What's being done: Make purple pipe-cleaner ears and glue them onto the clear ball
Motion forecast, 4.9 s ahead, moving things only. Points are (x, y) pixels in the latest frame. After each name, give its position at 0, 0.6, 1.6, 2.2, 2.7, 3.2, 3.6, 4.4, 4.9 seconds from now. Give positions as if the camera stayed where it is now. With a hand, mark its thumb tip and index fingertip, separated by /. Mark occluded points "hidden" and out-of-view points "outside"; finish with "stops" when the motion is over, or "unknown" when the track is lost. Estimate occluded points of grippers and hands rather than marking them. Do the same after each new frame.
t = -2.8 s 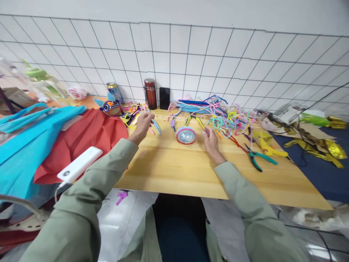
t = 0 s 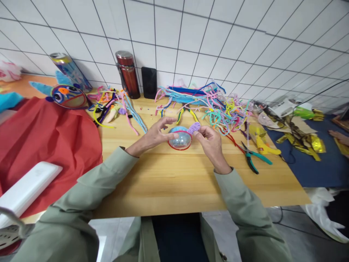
purple pipe-cleaner ear: (194, 128) (193, 131) (200, 129) (194, 137) (191, 133) (188, 135) (175, 122) (171, 128) (171, 128)
left hand: (178, 136)/(177, 122) (182, 145)/(180, 128) (177, 130)/(175, 121) (189, 145)/(182, 145) (189, 142)/(183, 139) (186, 142)/(181, 142) (175, 129)/(169, 130) (173, 133)/(167, 133) (174, 134)/(167, 134)
right hand: (194, 131)/(199, 137) (193, 134)/(199, 139) (197, 131)/(198, 133) (193, 133)/(188, 131) (190, 132)/(192, 132) (187, 133)/(186, 134) (195, 131)/(196, 127) (191, 141)/(192, 136) (190, 142)/(192, 136)

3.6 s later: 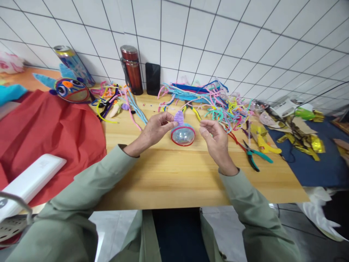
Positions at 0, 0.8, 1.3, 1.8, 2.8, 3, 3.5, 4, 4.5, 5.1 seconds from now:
purple pipe-cleaner ear: (179, 118) (175, 124) (176, 124) (175, 124) (194, 128) (202, 123) (197, 126) stops
left hand: (179, 124)/(173, 125) (177, 129)/(170, 129) (178, 130)/(170, 129) (177, 129)/(170, 130) (193, 132)/(187, 133) (189, 137)/(187, 117) (186, 140)/(183, 121) stops
right hand: (199, 127)/(200, 123) (194, 138)/(195, 133) (194, 138)/(195, 133) (193, 139)/(195, 132) (192, 132)/(196, 134) (198, 126)/(203, 132) (195, 127)/(198, 133) (194, 127)/(195, 131) stops

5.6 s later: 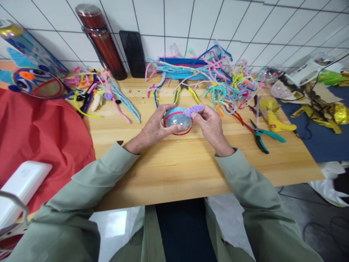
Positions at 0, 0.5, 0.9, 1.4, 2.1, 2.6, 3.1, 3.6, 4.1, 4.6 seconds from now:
left hand: (182, 127)/(176, 108) (182, 128)/(177, 109) (182, 127)/(177, 108) (182, 127)/(177, 108) (181, 127)/(177, 108) (181, 128)/(177, 109) (182, 127)/(177, 109) (182, 125)/(177, 103) (184, 127)/(183, 123) (180, 123)/(182, 125)
right hand: (190, 112)/(192, 115) (190, 112)/(193, 116) (190, 112)/(192, 114) (190, 112)/(191, 113) (190, 112)/(191, 113) (190, 112)/(191, 113) (190, 113)/(191, 114) (195, 109)/(196, 113) (190, 119)/(194, 124) (189, 122)/(198, 129)

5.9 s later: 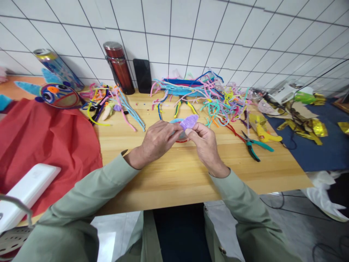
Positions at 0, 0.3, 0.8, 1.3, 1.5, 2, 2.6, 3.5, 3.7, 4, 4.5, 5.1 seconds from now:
purple pipe-cleaner ear: (189, 122) (189, 122) (188, 120) (188, 121) (189, 120) (189, 120) (188, 121) (187, 120) (190, 122) (199, 116) (194, 122) (194, 122)
left hand: (181, 131)/(180, 131) (181, 129)/(179, 131) (179, 129)/(179, 131) (179, 129)/(178, 130) (179, 128)/(179, 129) (177, 128)/(179, 128) (176, 127)/(178, 126) (179, 127)/(179, 129) (181, 130)/(181, 131) (181, 133)/(178, 112) (180, 137)/(176, 114) (180, 137)/(177, 115)
right hand: (184, 129)/(191, 137) (184, 129)/(190, 136) (184, 127)/(189, 135) (184, 127)/(189, 136) (184, 127)/(189, 136) (184, 127)/(189, 136) (183, 126)/(188, 136) (185, 124)/(189, 133) (186, 124)/(189, 129) (195, 117)/(198, 119) (191, 123)/(193, 124) (190, 123)/(192, 124)

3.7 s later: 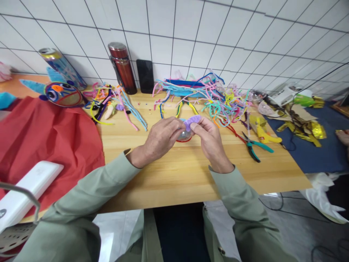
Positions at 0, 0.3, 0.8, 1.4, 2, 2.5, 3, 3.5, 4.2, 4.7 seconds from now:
purple pipe-cleaner ear: (193, 122) (201, 116) (196, 122) (196, 122) (195, 122) (196, 122) (197, 121) (191, 126) (174, 118) (174, 120)
left hand: (183, 129)/(183, 131) (183, 133)/(181, 112) (182, 137)/(178, 114) (181, 137)/(179, 115) (182, 137)/(180, 117) (182, 137)/(179, 117) (183, 138)/(179, 116) (188, 132)/(186, 127) (173, 121)/(169, 123) (175, 121)/(168, 124)
right hand: (189, 124)/(191, 129) (197, 117)/(200, 119) (193, 123)/(194, 124) (192, 123)/(193, 124) (192, 123)/(193, 124) (192, 124)/(193, 124) (194, 123)/(195, 123) (187, 130)/(190, 132) (194, 129)/(195, 126) (191, 130)/(192, 128)

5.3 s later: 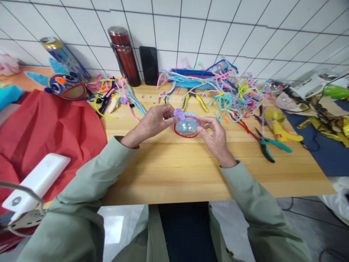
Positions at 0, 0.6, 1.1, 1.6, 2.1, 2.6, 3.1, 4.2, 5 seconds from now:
purple pipe-cleaner ear: (179, 114) (179, 114) (179, 113) (179, 113) (179, 113) (178, 113) (178, 113) (177, 114) (174, 103)
left hand: (179, 118)/(173, 121) (177, 118)/(172, 121) (177, 119)/(174, 121) (178, 119)/(175, 121) (178, 119)/(176, 121) (179, 119)/(174, 121) (178, 119)/(175, 121) (180, 121)/(176, 122) (177, 112)/(172, 116)
right hand: (196, 127)/(199, 121) (195, 128)/(199, 122) (195, 128)/(198, 121) (194, 128)/(198, 122) (194, 129)/(198, 122) (194, 129)/(198, 121) (194, 129)/(198, 121) (195, 127)/(198, 121) (206, 121)/(206, 117)

